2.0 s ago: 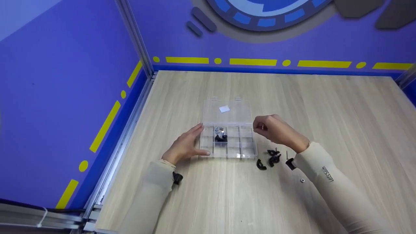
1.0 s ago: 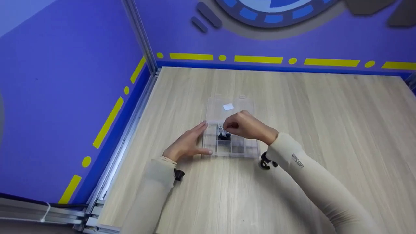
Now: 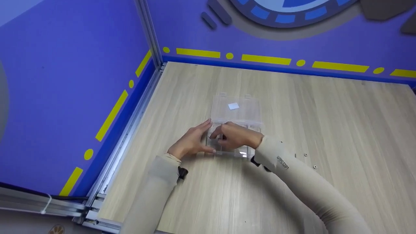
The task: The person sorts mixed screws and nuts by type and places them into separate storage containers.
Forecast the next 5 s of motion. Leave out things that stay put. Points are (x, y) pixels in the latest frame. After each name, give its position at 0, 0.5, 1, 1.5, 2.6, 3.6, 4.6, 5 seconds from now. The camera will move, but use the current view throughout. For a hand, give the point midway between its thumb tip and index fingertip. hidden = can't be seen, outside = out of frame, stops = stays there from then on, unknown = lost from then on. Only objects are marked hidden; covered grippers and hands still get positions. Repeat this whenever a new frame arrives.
dark metal screw: (296, 155) (296, 155) (296, 155) hidden (293, 156) (289, 157) (285, 138) (268, 133)
right hand: (217, 143) (216, 144) (215, 144) (245, 132) (297, 161) (293, 162) (288, 143) (271, 137)

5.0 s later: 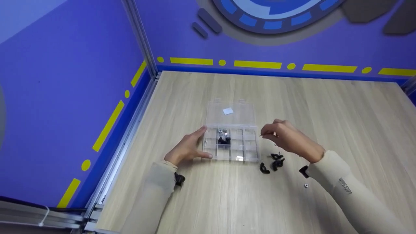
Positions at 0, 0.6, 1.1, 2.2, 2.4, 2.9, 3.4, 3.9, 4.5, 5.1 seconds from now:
dark metal screw: (261, 135) (233, 133) (220, 141) (211, 142) stops
right hand: (264, 139) (237, 137) (225, 143) (216, 146) (214, 147) (211, 151) (211, 153) (215, 152) (241, 138) (262, 144)

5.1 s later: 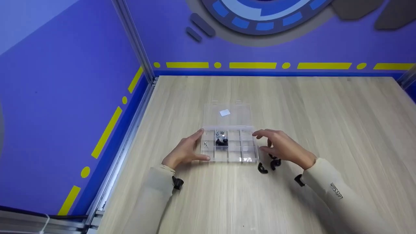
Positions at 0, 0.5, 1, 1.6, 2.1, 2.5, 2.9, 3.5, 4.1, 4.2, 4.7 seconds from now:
thin silver screw: hidden hidden hidden (260, 151) (260, 149) (257, 147) (250, 143) (232, 143) (217, 144) (216, 144) (211, 142)
right hand: (259, 144) (255, 153) (254, 156) (259, 151) (263, 150) (260, 150) (254, 147) (235, 147) (222, 147) (221, 147) (216, 147)

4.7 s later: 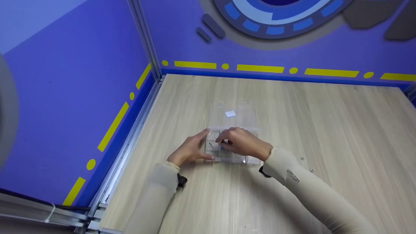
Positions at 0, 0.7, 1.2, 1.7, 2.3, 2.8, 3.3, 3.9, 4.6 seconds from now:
right hand: (221, 147) (215, 156) (214, 154) (214, 155) (217, 155) (221, 146) (257, 142) (282, 157) (285, 161)

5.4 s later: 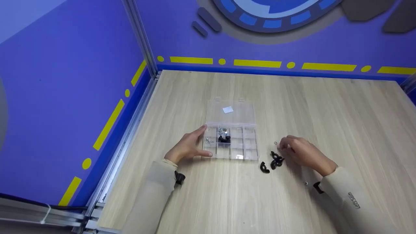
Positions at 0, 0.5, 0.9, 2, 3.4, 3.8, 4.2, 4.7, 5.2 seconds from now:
short metal screw: (279, 148) (271, 138) (258, 133) (214, 135) (213, 141) stops
small silver nut: (300, 153) (300, 153) (300, 153) (300, 153) hidden hidden hidden (303, 152) (311, 140)
right hand: (284, 152) (275, 143) (261, 138) (217, 136) (243, 139) (269, 141) (291, 150) (306, 154) (313, 142)

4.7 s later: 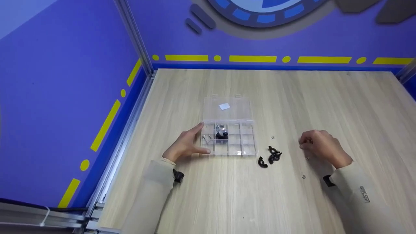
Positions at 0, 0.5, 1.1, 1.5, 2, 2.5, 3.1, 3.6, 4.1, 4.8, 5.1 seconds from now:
small silver nut: (300, 146) (308, 134) hidden hidden hidden (286, 123) (251, 122) (234, 135) (231, 138) (231, 139) hidden
right hand: (303, 147) (310, 135) (312, 130) (314, 130) (306, 130) (291, 127) (255, 126) (238, 139) (236, 141) (236, 142) (243, 143)

